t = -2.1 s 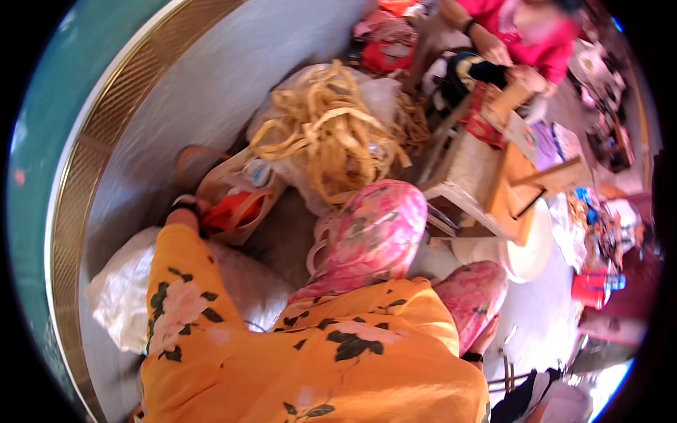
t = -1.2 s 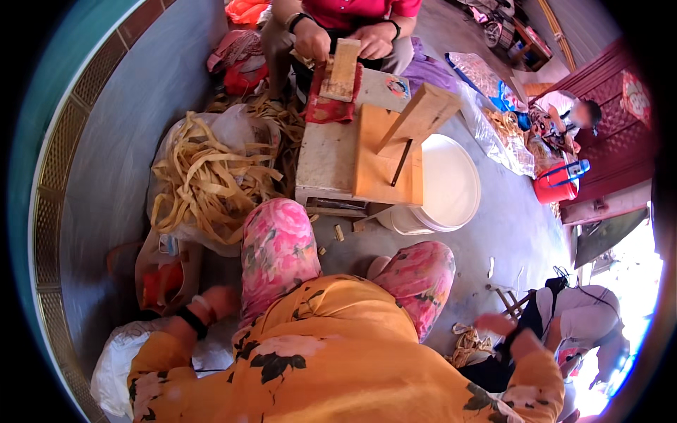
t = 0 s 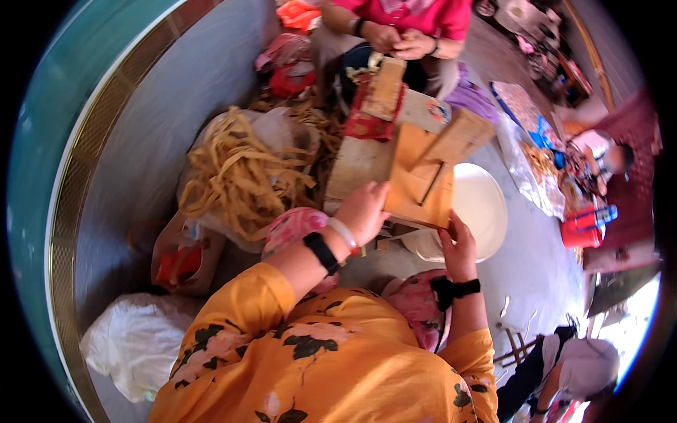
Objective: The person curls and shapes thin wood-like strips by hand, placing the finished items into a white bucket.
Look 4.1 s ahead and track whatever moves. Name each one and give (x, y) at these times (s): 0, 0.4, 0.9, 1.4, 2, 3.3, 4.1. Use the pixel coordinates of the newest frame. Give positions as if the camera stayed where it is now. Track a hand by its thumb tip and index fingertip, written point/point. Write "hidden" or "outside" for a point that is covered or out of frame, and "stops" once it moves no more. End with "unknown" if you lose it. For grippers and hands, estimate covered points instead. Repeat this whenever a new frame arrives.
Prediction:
bunch of tan strips: (241, 171) (241, 171) (240, 169) (262, 150) (281, 166) (296, 206) (296, 206)
long tan strip: hidden hidden hidden hidden hidden (343, 243) (297, 212)
left hand: (385, 215)/(387, 185) (365, 201)/(361, 177) (260, 199)/(249, 196) (227, 112)/(229, 110) (257, 119)/(270, 116) (247, 130)/(259, 129) (207, 124)/(217, 123)
right hand: (441, 231)/(451, 211) (442, 232)/(451, 216) (402, 277)/(402, 267) (393, 267)/(393, 256) (389, 263)/(387, 254) (433, 276)/(418, 268) (372, 262)/(363, 254)

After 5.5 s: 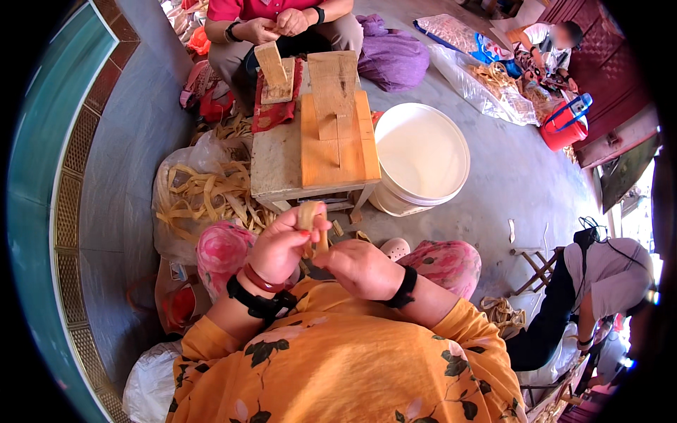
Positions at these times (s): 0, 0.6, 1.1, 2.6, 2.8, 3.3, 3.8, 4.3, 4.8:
long tan strip: (312, 227) (336, 250) (332, 237) (334, 244) (336, 226) (335, 154) (336, 207) (355, 235) (334, 214)
small tan strip knot: hidden hidden hidden hidden hidden hidden (364, 216) (399, 164) (399, 164)
left hand: (306, 227)/(319, 214) (336, 254)/(338, 245) (333, 245)/(333, 236) (328, 220)/(331, 208) (324, 213)/(325, 214) (320, 152)/(316, 158) (345, 221)/(341, 203) (345, 242)/(347, 245) (321, 236)/(325, 236)
right hand: (334, 265)/(323, 261) (342, 236)/(343, 235) (345, 242)/(343, 223) (347, 250)/(351, 245) (360, 229)/(360, 222) (368, 153)/(368, 150) (368, 220)/(366, 203) (398, 222)/(393, 195) (375, 238)/(363, 226)

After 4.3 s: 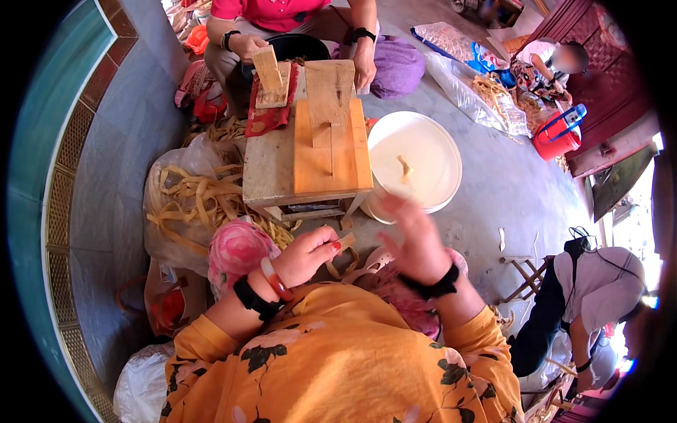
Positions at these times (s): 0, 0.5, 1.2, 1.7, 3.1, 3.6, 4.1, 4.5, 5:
long tan strip: (345, 242) (325, 221) (342, 256) (328, 237) (319, 168) (337, 225) (342, 270) (338, 243) (339, 230)
left hand: (336, 248)/(337, 251) (312, 243)/(315, 243) (334, 255)/(341, 239) (329, 244)/(330, 238) (306, 158)/(304, 166) (327, 235)/(323, 243) (344, 265)/(353, 258) (337, 248)/(334, 231) (333, 234)/(337, 232)
right hand: (388, 230)/(384, 203) (365, 245)/(354, 234) (346, 242)/(341, 233) (341, 248)/(342, 239) (372, 163)/(370, 158) (376, 215)/(373, 211) (350, 252)/(344, 245) (346, 225)/(342, 224) (352, 233)/(352, 218)

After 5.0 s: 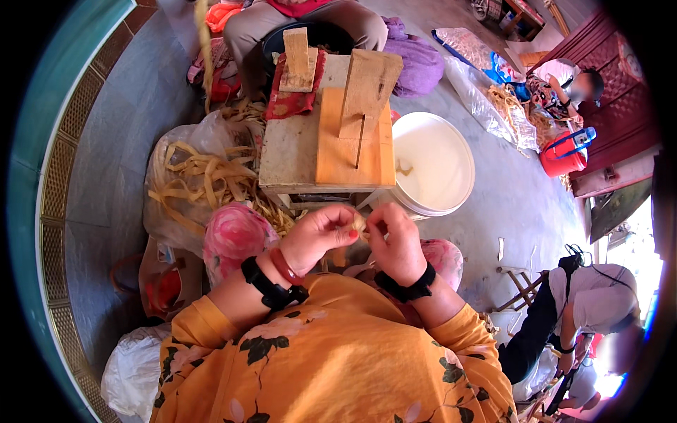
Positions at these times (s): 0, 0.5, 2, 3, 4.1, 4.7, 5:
long tan strip: (359, 224) (335, 221) (328, 196) (361, 242) (334, 224) (349, 189) (340, 158)
left hand: (353, 229)/(356, 226) (326, 192)/(331, 189) (316, 198)/(338, 191) (353, 245)/(362, 232) (325, 192)/(333, 188) (334, 182)/(327, 197) (330, 153)/(321, 158)
right hand: (370, 228)/(372, 213) (364, 237)/(367, 238) (377, 240)/(364, 228) (364, 230)/(359, 223) (362, 241)/(365, 245) (378, 195)/(379, 187) (400, 162)/(400, 152)

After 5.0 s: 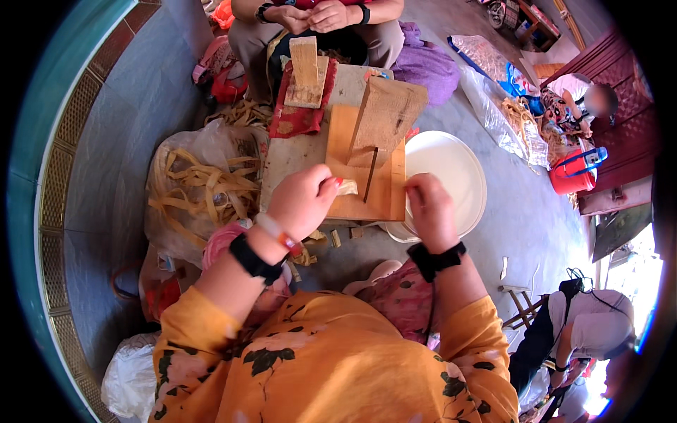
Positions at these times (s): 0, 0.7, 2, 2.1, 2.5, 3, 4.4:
long tan strip: (346, 187) (379, 278) (361, 286) (359, 281) (361, 261) (347, 282) (342, 272)
left hand: (335, 183)/(325, 186) (359, 285)/(355, 290) (358, 286)/(361, 275) (360, 283)/(363, 276) (351, 272)/(356, 267) (348, 252)/(352, 245) (352, 279)/(353, 281)
right hand: (410, 192)/(410, 182) (409, 285)/(407, 272) (367, 293)/(368, 275) (372, 285)/(370, 279) (358, 280)/(355, 275) (362, 286)/(367, 279) (451, 219)/(442, 233)

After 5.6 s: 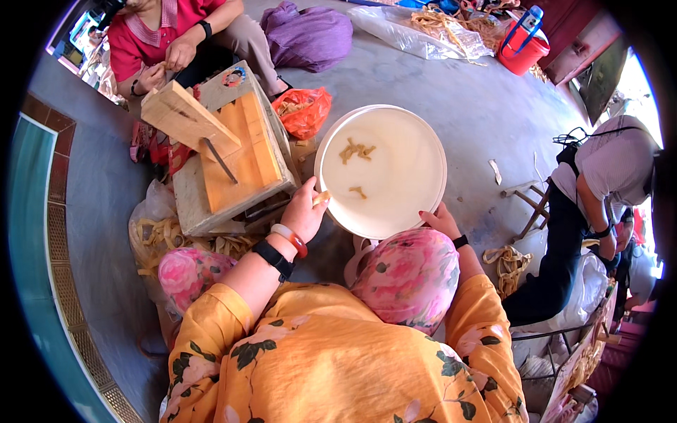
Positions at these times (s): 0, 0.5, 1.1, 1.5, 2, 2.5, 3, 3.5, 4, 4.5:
white plastic bucket: (381, 171) (377, 180) (380, 180) (373, 159) (351, 139) (337, 140) stops
long tan strip: (320, 198) (323, 203) (326, 203) (301, 235) (284, 263) (298, 257) (281, 313) (163, 268) (146, 262) (267, 274)
left hand: (327, 200)/(314, 180) (330, 203)/(314, 195) (335, 204)/(320, 190) (309, 239)/(308, 232) (292, 263)/(290, 257) (303, 260)/(297, 256) (277, 303)/(286, 297) (49, 238)/(64, 245) (132, 257)/(141, 247) (264, 280)/(264, 279)
right hand: (422, 212)/(425, 197) (426, 213)/(428, 199) (427, 212)/(428, 202) (422, 192)/(422, 187) (397, 158)/(396, 165) (348, 225)/(345, 210) (288, 305)/(276, 303) (256, 297)/(250, 293) (250, 252)/(227, 210) (375, 306)/(371, 303)

